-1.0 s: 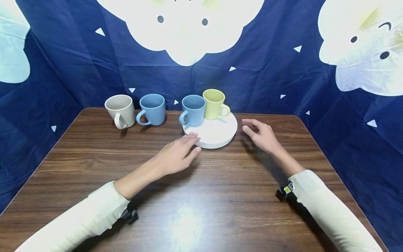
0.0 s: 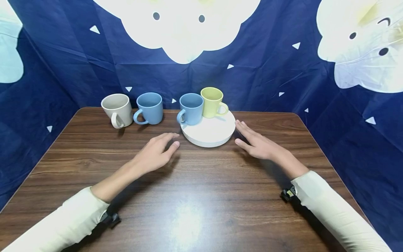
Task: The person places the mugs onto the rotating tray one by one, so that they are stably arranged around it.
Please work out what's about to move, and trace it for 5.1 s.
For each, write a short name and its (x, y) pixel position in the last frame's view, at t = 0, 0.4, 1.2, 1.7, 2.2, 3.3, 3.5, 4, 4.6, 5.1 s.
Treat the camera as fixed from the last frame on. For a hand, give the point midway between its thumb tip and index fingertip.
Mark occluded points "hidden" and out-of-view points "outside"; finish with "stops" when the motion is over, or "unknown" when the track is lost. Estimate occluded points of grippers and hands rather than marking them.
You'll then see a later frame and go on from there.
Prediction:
yellow-green mug: (212, 102) (212, 103) (213, 103) (215, 103) hidden hidden (219, 105) stops
left hand: (173, 138) (164, 136) (152, 133) (146, 130) (139, 129) (129, 122) (129, 121) (130, 119) (131, 119) (133, 116)
right hand: (231, 131) (228, 133) (225, 138) (224, 140) unknown

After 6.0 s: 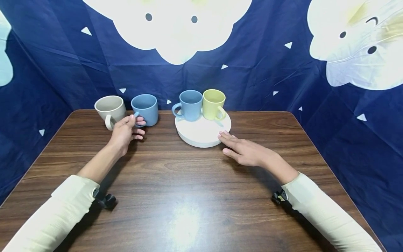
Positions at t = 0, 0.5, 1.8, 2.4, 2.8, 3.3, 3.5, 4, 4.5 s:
blue mug: (145, 110) (145, 110) (149, 113) (152, 115) (156, 117) (163, 118) (166, 117) (170, 117) (179, 114)
left hand: (132, 116) (137, 118) (143, 122) (146, 125) (148, 129) (155, 132) (158, 131) (162, 131) (171, 129)

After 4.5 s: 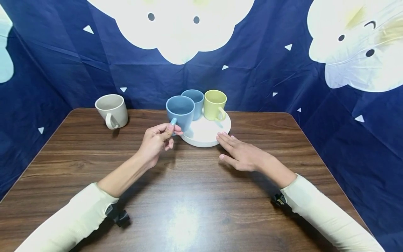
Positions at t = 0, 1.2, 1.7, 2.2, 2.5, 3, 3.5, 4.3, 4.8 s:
blue mug: (181, 113) (191, 118) (188, 118) stops
left hand: (172, 128) (191, 131) (192, 131) (193, 131) (192, 130) (191, 129) (191, 130) (185, 133) (176, 132)

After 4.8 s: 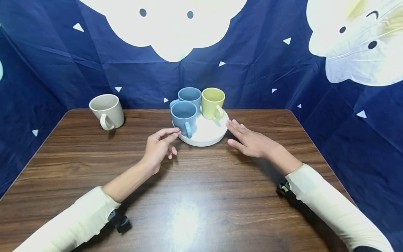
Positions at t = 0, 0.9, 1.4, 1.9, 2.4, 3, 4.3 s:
left hand: (173, 132) (154, 133) (143, 132) (138, 133) (128, 132) (118, 132) (102, 133)
right hand: (222, 132) (221, 132) (221, 134) (220, 136) (219, 137) (218, 140) unknown

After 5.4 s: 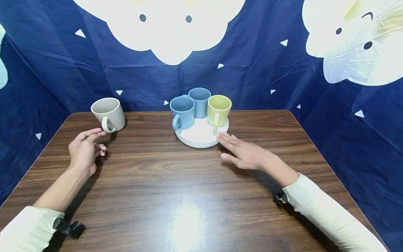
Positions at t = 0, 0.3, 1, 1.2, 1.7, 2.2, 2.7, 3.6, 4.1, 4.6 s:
left hand: (93, 131) (93, 130) (96, 127) (96, 127) (96, 126) (99, 123) (102, 121) (102, 122) (102, 123) (105, 126)

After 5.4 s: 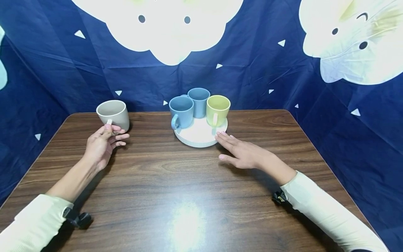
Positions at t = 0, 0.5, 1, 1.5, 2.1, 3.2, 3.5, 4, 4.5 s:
light grey mug: (113, 117) (118, 117) (122, 117) (124, 117) (126, 119) (137, 123) (141, 124) (146, 126) (150, 128)
left hand: (109, 127) (114, 128) (119, 129) (120, 129) (122, 131) (130, 137) (133, 138) (137, 141) (140, 144)

